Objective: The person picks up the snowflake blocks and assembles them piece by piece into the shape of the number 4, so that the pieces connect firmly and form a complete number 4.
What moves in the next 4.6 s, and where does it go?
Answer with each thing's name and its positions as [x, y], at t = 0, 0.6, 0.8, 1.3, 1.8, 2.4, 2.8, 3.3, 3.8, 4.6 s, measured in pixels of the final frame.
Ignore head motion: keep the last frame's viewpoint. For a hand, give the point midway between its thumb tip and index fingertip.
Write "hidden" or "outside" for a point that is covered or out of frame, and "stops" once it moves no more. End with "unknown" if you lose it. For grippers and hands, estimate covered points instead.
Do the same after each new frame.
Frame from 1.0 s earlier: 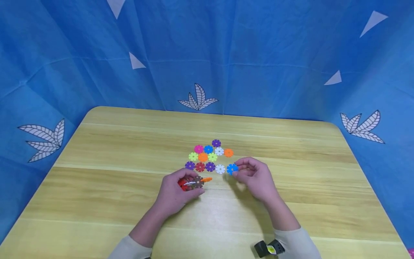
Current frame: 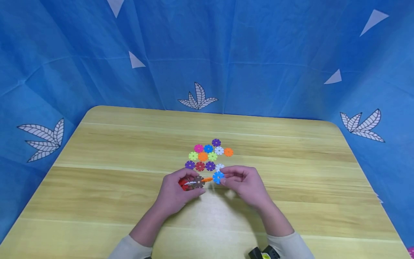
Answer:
multicolored chain of snowflake blocks: [198, 182] [199, 182] [199, 183] [199, 183] [196, 184] [192, 187] stops
blue snowflake block: [218, 177] [217, 179] [217, 180] [216, 180] [213, 180] [210, 181] [207, 178] stops
right hand: [221, 177] [220, 179] [220, 179] [219, 179] [216, 178] [213, 180] [222, 171] stops

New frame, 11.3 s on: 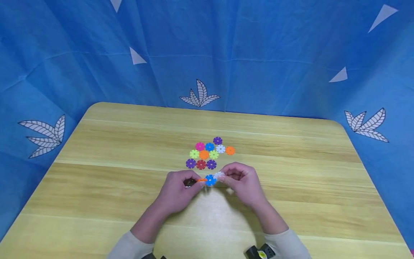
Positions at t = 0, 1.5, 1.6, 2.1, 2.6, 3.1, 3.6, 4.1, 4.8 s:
multicolored chain of snowflake blocks: [191, 183] [193, 179] [194, 179] [195, 178] [195, 167] [190, 165] [180, 168] [175, 166] [169, 165]
blue snowflake block: [210, 180] [211, 175] [211, 175] [212, 172] [211, 166] [207, 169] [199, 170] [193, 167] [187, 165]
white snowflake block: [219, 176] [219, 170] [220, 170] [220, 169] [221, 166] [215, 171] [208, 170] [202, 168] [196, 165]
left hand: [206, 183] [208, 180] [208, 181] [204, 175] [210, 182] [205, 174] [200, 173] [195, 171] [190, 168]
right hand: [220, 175] [220, 169] [218, 171] [216, 172] [217, 168] [213, 172] [211, 172] [215, 165] [213, 165]

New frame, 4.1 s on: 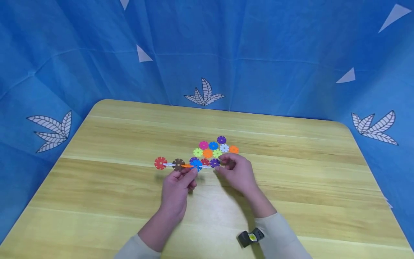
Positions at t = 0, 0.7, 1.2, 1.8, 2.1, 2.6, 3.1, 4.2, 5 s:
purple snowflake block: [215, 163] [215, 163] [216, 165] [216, 168] [215, 170] [212, 171] stops
right hand: [218, 165] [216, 164] [218, 167] [220, 168] [219, 170] [216, 171] stops

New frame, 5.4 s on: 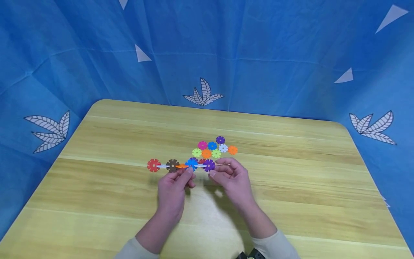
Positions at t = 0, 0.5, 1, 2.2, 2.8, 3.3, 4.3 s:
multicolored chain of snowflake blocks: [173, 165] [178, 166] [189, 165] [193, 174] [183, 164] [178, 158] [177, 154]
blue snowflake block: [191, 165] [196, 165] [208, 163] [207, 164] [197, 153] [189, 145] [188, 141]
white snowflake block: [201, 165] [205, 165] [216, 163] [214, 158] [204, 147] [194, 139] [192, 134]
purple snowflake block: [209, 165] [214, 165] [224, 163] [221, 153] [209, 143] [200, 134] [198, 129]
left hand: [195, 169] [199, 171] [180, 171] [179, 184] [173, 176] [168, 173] [169, 169]
right hand: [214, 168] [212, 166] [223, 164] [221, 152] [217, 148] [208, 163] [207, 164]

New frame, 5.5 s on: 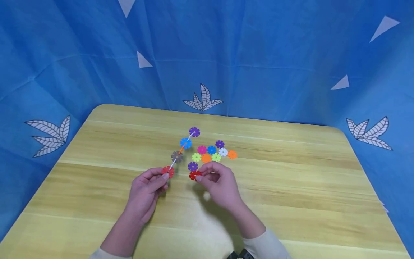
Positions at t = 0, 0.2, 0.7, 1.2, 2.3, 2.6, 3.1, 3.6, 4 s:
multicolored chain of snowflake blocks: [177, 157] [179, 157] [180, 159] [182, 161] [182, 166] [179, 164] [166, 155] stops
blue snowflake block: [186, 143] [186, 143] [188, 146] [192, 150] [193, 154] [190, 152] [175, 140] stops
white snowflake block: [190, 137] [191, 137] [192, 139] [197, 144] [198, 148] [195, 145] [180, 133] stops
purple snowflake block: [195, 132] [195, 132] [197, 136] [201, 140] [203, 145] [200, 141] [184, 128] stops
red snowflake block: [195, 176] [191, 177] [185, 175] [182, 175] [176, 179] [173, 178] [166, 168] stops
left hand: [171, 173] [172, 174] [173, 175] [173, 175] [173, 179] [170, 177] [159, 170] stops
right hand: [199, 176] [196, 177] [190, 175] [187, 175] [181, 179] [179, 177] [189, 170] [192, 168] [194, 168]

